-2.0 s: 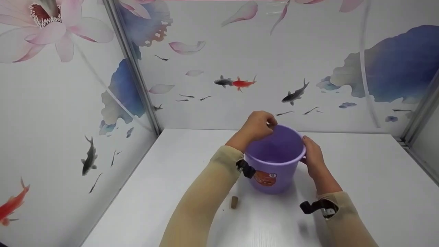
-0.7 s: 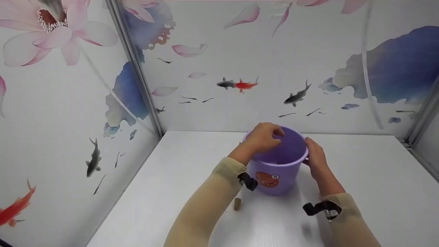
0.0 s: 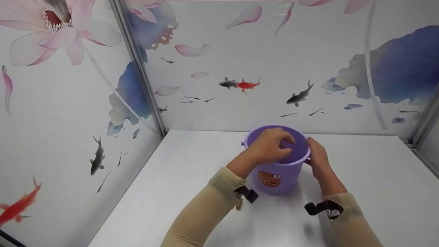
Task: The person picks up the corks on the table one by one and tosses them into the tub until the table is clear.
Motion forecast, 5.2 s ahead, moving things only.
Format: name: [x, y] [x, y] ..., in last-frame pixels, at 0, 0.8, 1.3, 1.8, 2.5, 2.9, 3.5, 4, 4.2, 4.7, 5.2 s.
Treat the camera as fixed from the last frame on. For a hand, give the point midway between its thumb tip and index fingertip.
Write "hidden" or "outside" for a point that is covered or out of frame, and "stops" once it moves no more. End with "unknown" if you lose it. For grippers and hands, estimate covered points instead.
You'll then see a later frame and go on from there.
left hand: [294, 147] [293, 170] [283, 177] [276, 182] [258, 176] [249, 170] [241, 168] [237, 166] [235, 166] [231, 169] [226, 172]

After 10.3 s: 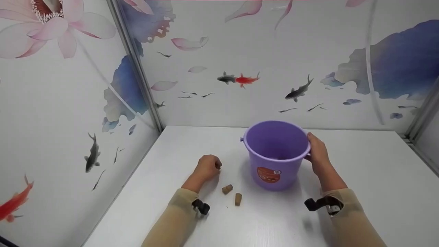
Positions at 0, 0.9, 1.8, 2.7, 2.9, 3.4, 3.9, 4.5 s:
small brown cork: [218, 165] [219, 152] hidden hidden hidden hidden hidden hidden
left hand: [223, 168] [224, 155] [227, 145] [236, 134] [239, 130] [248, 123] [260, 120] [266, 128]

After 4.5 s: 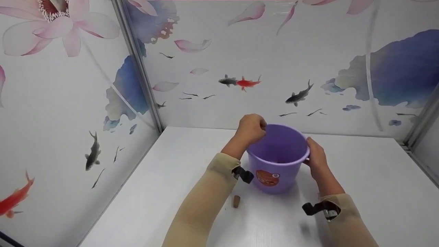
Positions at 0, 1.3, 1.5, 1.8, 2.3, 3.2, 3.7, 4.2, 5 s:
left hand: [266, 131] [279, 137] [278, 137] [278, 137] [281, 138] [277, 146] [273, 156] [273, 167] [264, 183]

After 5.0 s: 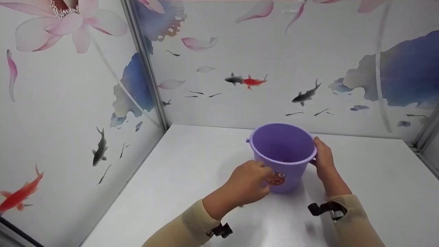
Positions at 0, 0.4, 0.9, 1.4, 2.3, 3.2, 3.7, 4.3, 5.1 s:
left hand: [270, 182] [264, 185] [250, 187] [242, 182] [239, 185] stops

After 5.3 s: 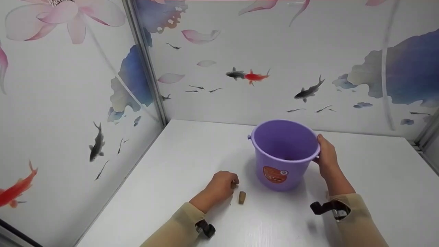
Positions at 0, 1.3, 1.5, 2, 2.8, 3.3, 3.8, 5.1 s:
small brown cork: [233, 185] [234, 175] [233, 170] [232, 166] [229, 151] [231, 137] [235, 130] [262, 122]
left hand: [238, 185] [238, 176] [237, 172] [237, 168] [235, 152] [236, 139] [242, 132] [268, 123]

